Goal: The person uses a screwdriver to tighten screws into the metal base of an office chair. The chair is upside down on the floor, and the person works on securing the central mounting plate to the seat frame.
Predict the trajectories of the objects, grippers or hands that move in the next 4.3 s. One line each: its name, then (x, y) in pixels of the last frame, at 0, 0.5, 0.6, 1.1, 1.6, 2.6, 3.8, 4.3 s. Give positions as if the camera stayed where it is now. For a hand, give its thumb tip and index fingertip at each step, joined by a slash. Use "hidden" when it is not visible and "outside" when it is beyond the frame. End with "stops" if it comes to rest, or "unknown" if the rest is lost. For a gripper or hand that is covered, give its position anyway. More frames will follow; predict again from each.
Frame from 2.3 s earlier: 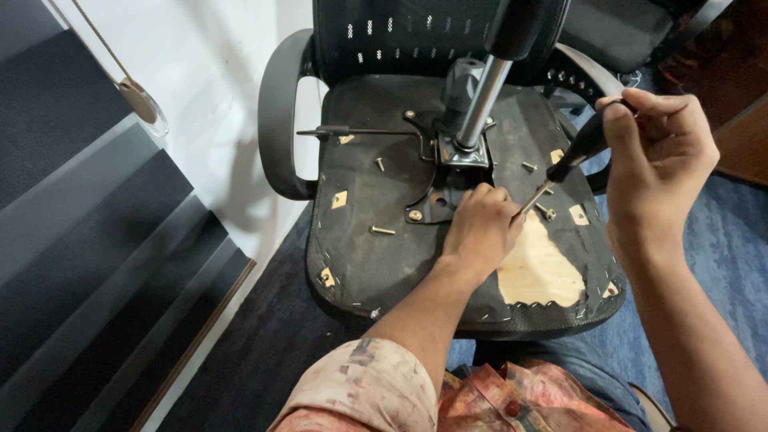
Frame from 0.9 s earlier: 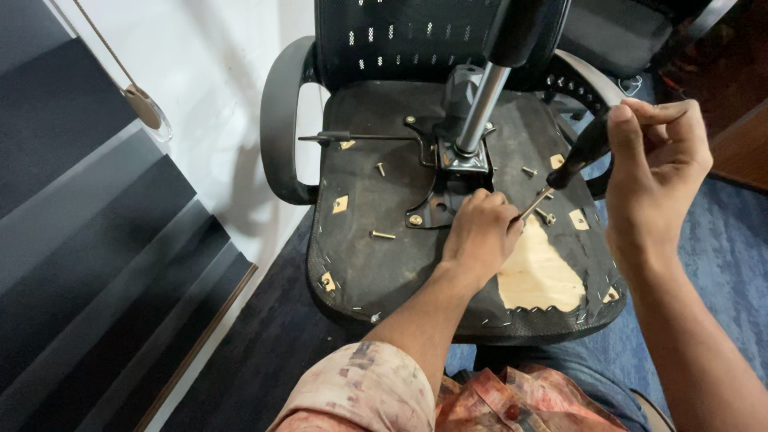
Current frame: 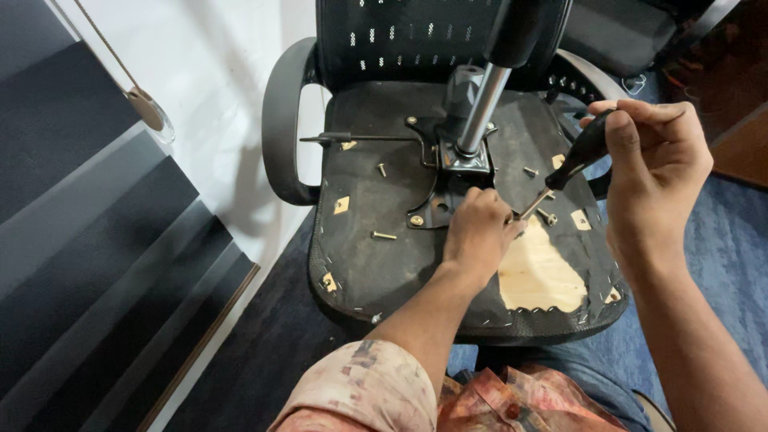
right hand: (619, 110)/(626, 111) (593, 113)/(616, 113) (590, 127)/(621, 128) (597, 121)/(599, 111) (610, 123)/(620, 117) (617, 121)/(622, 115) (605, 115)/(615, 118) (615, 110)/(624, 116)

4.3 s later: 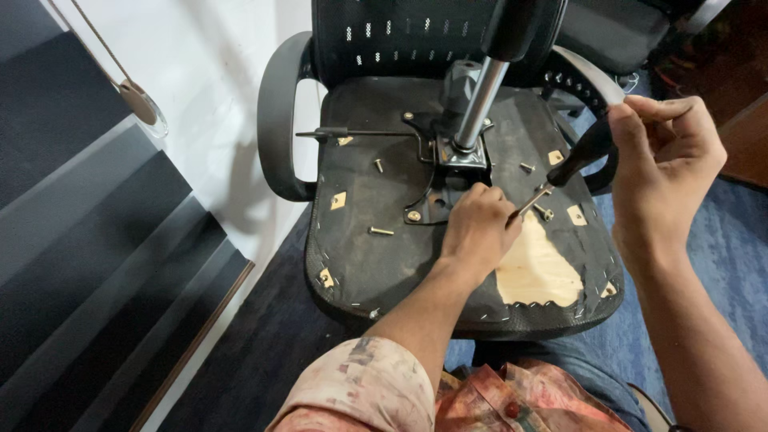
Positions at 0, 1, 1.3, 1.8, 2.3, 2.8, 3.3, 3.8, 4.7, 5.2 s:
right hand: (619, 102)/(628, 108) (597, 112)/(610, 102) (616, 110)/(618, 103) (617, 117)/(620, 109) (608, 111)/(621, 103) (606, 108)/(624, 101) (599, 110)/(628, 109) (595, 102)/(617, 100) (593, 125)/(621, 112) (594, 119)/(614, 102)

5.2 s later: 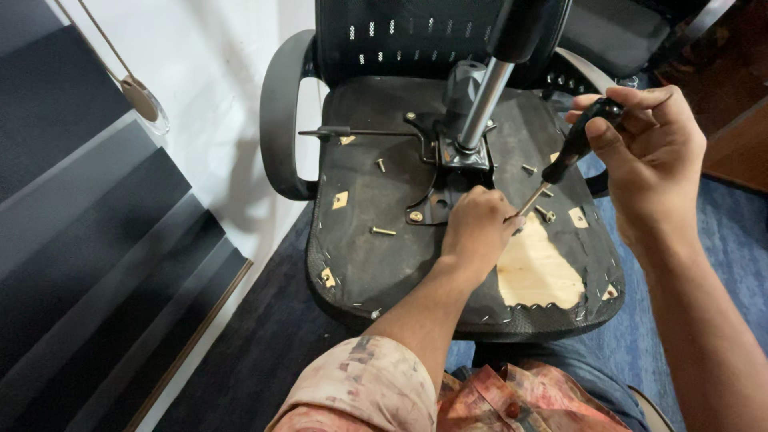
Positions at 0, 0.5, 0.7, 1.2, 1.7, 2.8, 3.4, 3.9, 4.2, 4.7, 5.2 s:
right hand: (595, 121)/(614, 104) (610, 111)/(635, 93) (604, 108)/(629, 90) (599, 124)/(612, 104) (597, 120)/(620, 103) (585, 119)/(605, 103) (593, 117)/(620, 105) (588, 119)/(599, 104) (577, 120)/(598, 111) (596, 112)/(629, 107) (601, 103)/(627, 84)

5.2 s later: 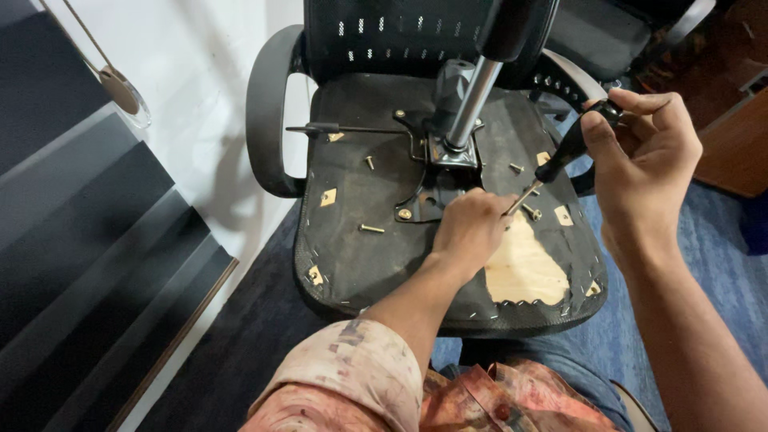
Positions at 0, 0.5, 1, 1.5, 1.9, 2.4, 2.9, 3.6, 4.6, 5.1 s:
black-handled screwdriver: (559, 161) (557, 161) (562, 160) (554, 166) (563, 160) (542, 161) (462, 152) (441, 151) (428, 153) (427, 157)
left hand: (511, 217)/(512, 210) (506, 213)/(508, 213) (517, 212)/(508, 214) (507, 212)/(506, 220) (510, 214)/(507, 211) (493, 229)/(489, 225) (425, 205)/(424, 203) (417, 202)/(421, 193) (417, 210)/(408, 206) (411, 206)/(410, 196)
right hand: (584, 105)/(610, 88) (579, 123)/(602, 114) (602, 115)/(614, 104) (581, 119)/(599, 116) (598, 108)/(617, 100) (586, 104)/(591, 92) (489, 103)/(503, 77) (451, 102)/(471, 83) (455, 107)/(450, 85) (426, 116)/(451, 98)

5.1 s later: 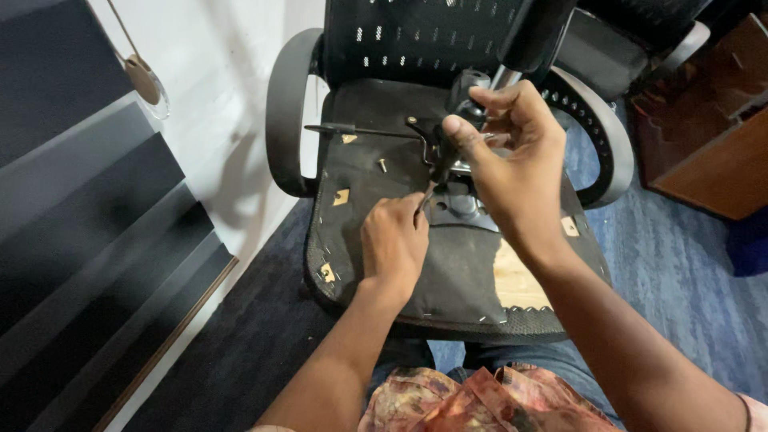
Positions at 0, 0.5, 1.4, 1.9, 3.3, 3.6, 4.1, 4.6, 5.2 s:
right hand: (448, 120)/(473, 105) (466, 122)/(478, 98) (480, 119)/(489, 102) (464, 121)/(478, 113) (478, 107)/(477, 92) (463, 109)/(478, 104) (468, 104)/(477, 103) (462, 108)/(474, 102) (468, 109)/(466, 95)

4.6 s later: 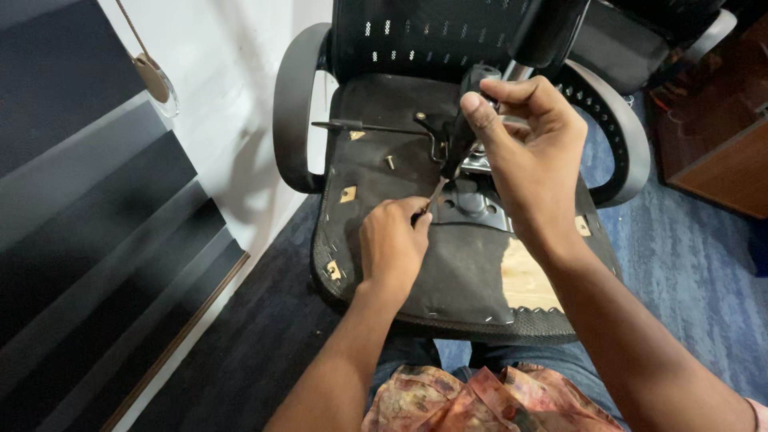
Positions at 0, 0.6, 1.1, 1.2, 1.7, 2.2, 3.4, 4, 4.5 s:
right hand: (470, 102)/(482, 96) (476, 102)/(474, 88) (483, 100)/(476, 88) (474, 99)/(476, 94) (476, 97)/(481, 97) (487, 103)/(479, 89) (469, 106)/(478, 104) (482, 109)/(485, 100) (484, 105)/(483, 98)

